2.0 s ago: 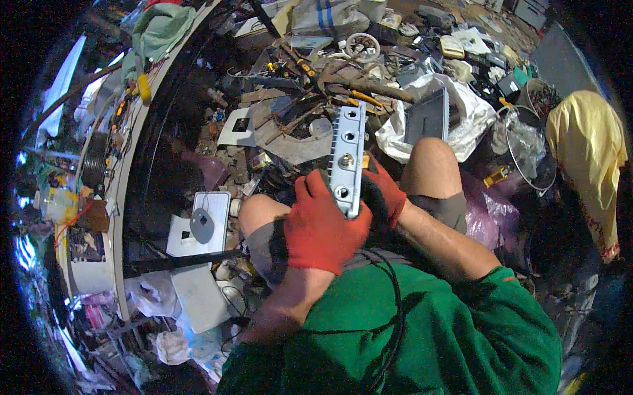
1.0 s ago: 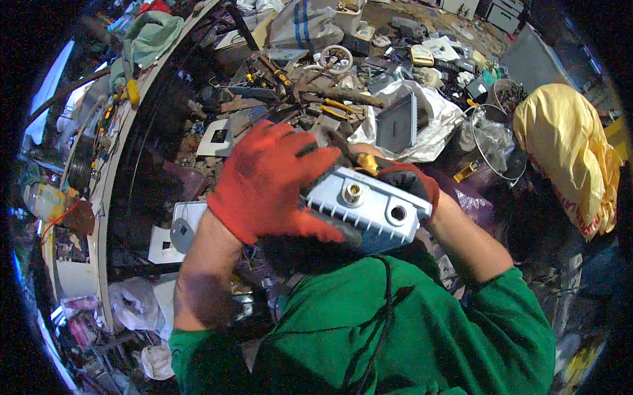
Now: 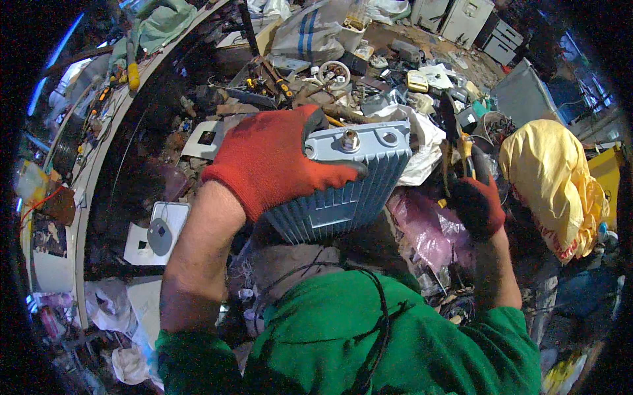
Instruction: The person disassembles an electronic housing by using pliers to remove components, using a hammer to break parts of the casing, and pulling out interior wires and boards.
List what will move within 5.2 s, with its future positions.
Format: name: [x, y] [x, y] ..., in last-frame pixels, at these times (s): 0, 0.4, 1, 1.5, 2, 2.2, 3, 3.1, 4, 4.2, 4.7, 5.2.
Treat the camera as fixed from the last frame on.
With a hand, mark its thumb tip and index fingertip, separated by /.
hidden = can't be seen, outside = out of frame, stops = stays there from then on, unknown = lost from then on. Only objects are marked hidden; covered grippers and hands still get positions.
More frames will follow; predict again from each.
grey finned metal housing: [341, 178] [348, 180] [345, 179] [342, 179] [345, 190] [347, 186] [331, 191] [339, 209] [323, 195] [317, 195] [348, 213] [349, 205]
yellow-handled pliers: [460, 141] [432, 156] [413, 168] [413, 165] [415, 158] [420, 160] [406, 138] [416, 155] [360, 87] [370, 47] [426, 181] [420, 171]
metal connector with thin cable: [349, 140] [360, 148] [355, 146] hidden hidden hidden hidden hidden [322, 163] [313, 179] [336, 207] hidden
left hand: [349, 181]/[302, 115] [354, 188]/[313, 121] [348, 186]/[320, 123] [350, 191]/[334, 118] [348, 192]/[333, 132] [353, 200]/[315, 145] [336, 213]/[297, 150] [336, 219]/[303, 161] [308, 208]/[302, 130] [288, 199]/[292, 133] [292, 221]/[337, 192] [298, 201]/[329, 191]
right hand: [456, 191]/[457, 172] [461, 207]/[458, 164] [455, 220]/[441, 180] [443, 211]/[439, 167] [434, 192]/[439, 136] [433, 190]/[436, 137] [439, 171]/[418, 104] [451, 153]/[420, 100] [363, 49]/[331, 25] [387, 58]/[375, 49] [406, 219]/[398, 190] [402, 214]/[390, 178]

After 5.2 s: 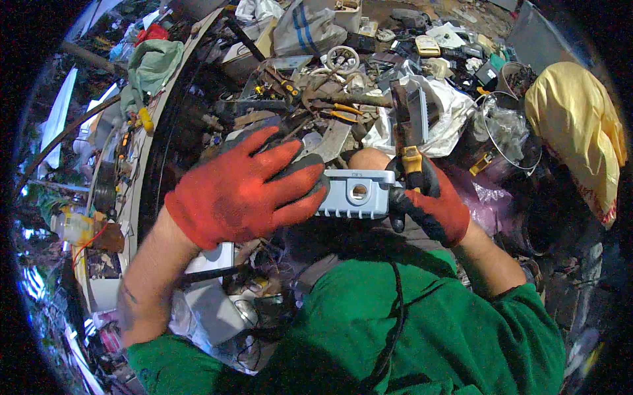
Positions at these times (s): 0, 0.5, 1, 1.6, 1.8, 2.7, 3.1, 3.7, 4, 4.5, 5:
grey finned metal housing: [341, 197] [332, 190] [335, 200] [310, 235] [310, 238] [290, 240] [298, 225] [294, 234] [296, 230] [293, 230] [289, 228]
yellow-handled pliers: [409, 150] [396, 151] [398, 160] [387, 128] [306, 88] [270, 106] [285, 89] stops
left hand: [287, 205]/[312, 191] [296, 188]/[289, 166] [293, 219]/[308, 179] [310, 280]/[279, 251] [310, 288]/[286, 267] [305, 287]/[278, 266] [293, 243]/[268, 225] [266, 243]/[259, 226] [278, 249]/[276, 228] [279, 260]/[258, 231] [274, 256]/[257, 228]
right hand: [401, 197]/[390, 161] [396, 191]/[392, 156] [397, 202]/[393, 165] [379, 152]/[375, 143] [296, 114]/[296, 103] [260, 124]/[255, 112] [356, 267]/[323, 209] [353, 259]/[323, 206] stops

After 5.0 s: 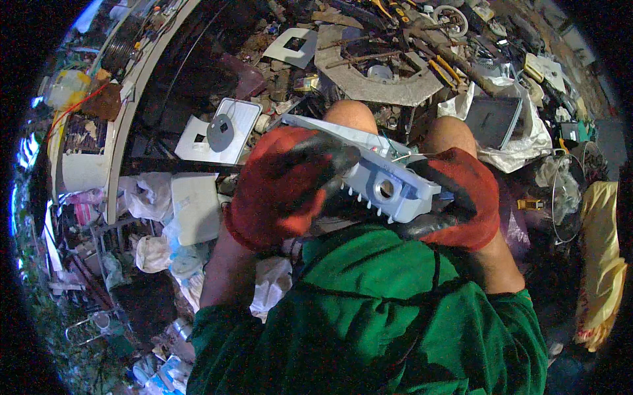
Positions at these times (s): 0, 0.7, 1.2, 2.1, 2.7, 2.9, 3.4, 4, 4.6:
left hand: [323, 191]/[325, 147] [315, 188]/[316, 142] [320, 192]/[328, 151] [332, 194]/[321, 143] [336, 195]/[330, 155] [341, 189]/[320, 147] stops
right hand: [420, 245]/[424, 162] [415, 250]/[418, 170] [423, 236]/[434, 164] [422, 244]/[436, 169] [424, 242]/[440, 167] [421, 241]/[438, 167] [424, 236]/[437, 170] stops

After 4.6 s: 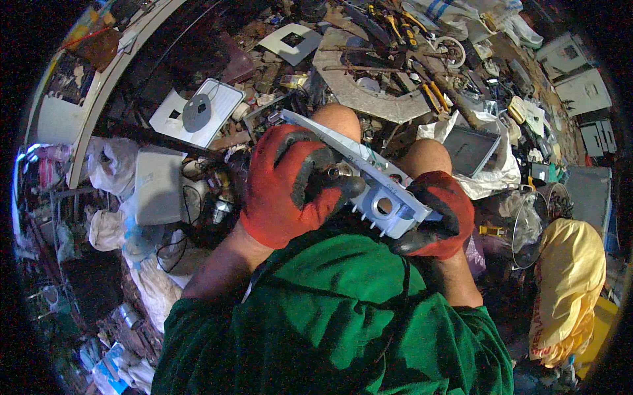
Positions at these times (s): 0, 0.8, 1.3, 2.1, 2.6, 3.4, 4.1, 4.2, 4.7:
grey finned metal housing: [364, 176] [367, 177] [367, 176] [350, 180] [349, 210] [353, 210] [355, 205] [353, 205] [361, 226]
metal connector with thin cable: [341, 173] [345, 175] [347, 176] [221, 128] [279, 138] [405, 40] outside stops
left hand: [334, 191]/[323, 141] [333, 199]/[324, 148] [330, 204]/[322, 147] [193, 149]/[198, 120] [285, 142]/[280, 115] [295, 170]/[284, 133] [291, 164]/[283, 133] [296, 158]/[293, 123] [472, 214]/[478, 201]
right hand: [400, 253]/[425, 186] [401, 250]/[427, 187] [401, 248]/[427, 190] [400, 260]/[420, 202] [396, 269]/[391, 218] [409, 32]/[408, 32] [395, 29]/[388, 28] [380, 59]/[375, 55] [338, 94]/[344, 91]

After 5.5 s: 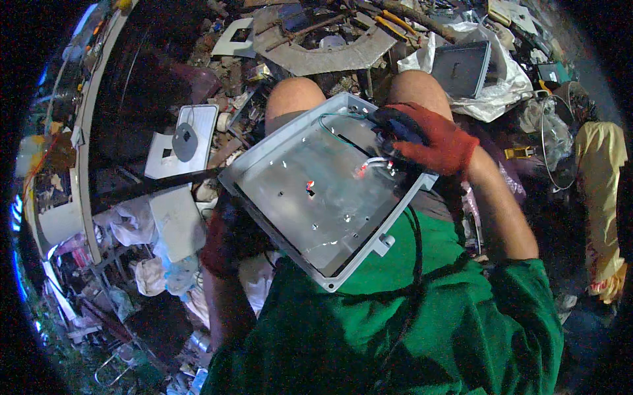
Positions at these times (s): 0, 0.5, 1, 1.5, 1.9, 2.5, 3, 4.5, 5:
grey finned metal housing: [326, 188] [297, 127] [312, 130] [321, 134] [319, 137] [325, 133] [329, 129] [386, 137] [395, 152]
left hand: [239, 188]/[232, 159] [198, 153]/[206, 130] [219, 148]/[227, 125] [247, 145]/[246, 126] [254, 131]/[247, 112] [298, 177]/[290, 134] [297, 142]/[290, 123] [390, 61]/[375, 46] [421, 83]/[398, 61]
right hand: [395, 147]/[384, 112] [418, 124]/[423, 78] [423, 127]/[425, 89] [435, 127]/[448, 92] [397, 155]/[392, 117] [404, 142]/[396, 118] [426, 124]/[433, 100] [450, 118]/[439, 125] [470, 157]/[461, 134]

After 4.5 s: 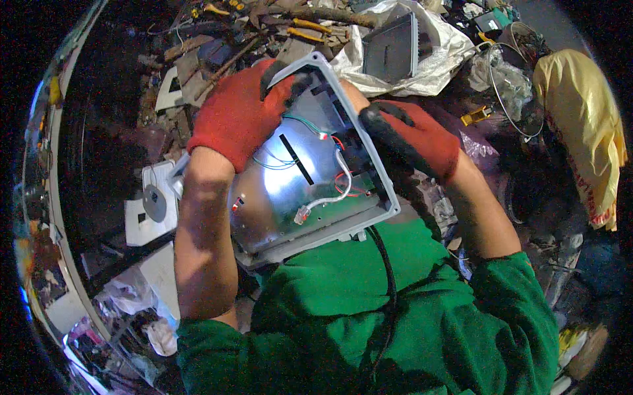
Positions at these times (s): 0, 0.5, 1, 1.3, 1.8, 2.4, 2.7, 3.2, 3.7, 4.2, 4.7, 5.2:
grey finned metal housing: [297, 173] [295, 191] [294, 196] [288, 190] [303, 182] [215, 208] [202, 193] [207, 192] [208, 184] [228, 190] [296, 171] [315, 203]
yellow-handled pliers: [235, 5] [235, 5] [235, 5] [235, 5] [235, 5] [235, 5] [235, 5] [235, 5] outside outside [455, 240] [427, 246]
left hand: [289, 82]/[274, 70] [314, 99]/[286, 83] [304, 108]/[273, 79] [294, 97]/[267, 68] [318, 83]/[281, 49] [128, 249]/[117, 219] [144, 233]/[120, 215] [171, 238]/[127, 229] [172, 234]/[133, 227] [195, 248]/[148, 227] [248, 224]/[197, 187] [268, 258]/[223, 234]
right hand: [372, 116]/[367, 125] [407, 151]/[392, 127] [396, 129]/[391, 131] [399, 137]/[392, 126] [419, 129]/[413, 104] [366, 102]/[371, 64] [299, 44]/[299, 18] [235, 5]/outside outside outside [464, 219]/[451, 190] [436, 303]/[428, 200]

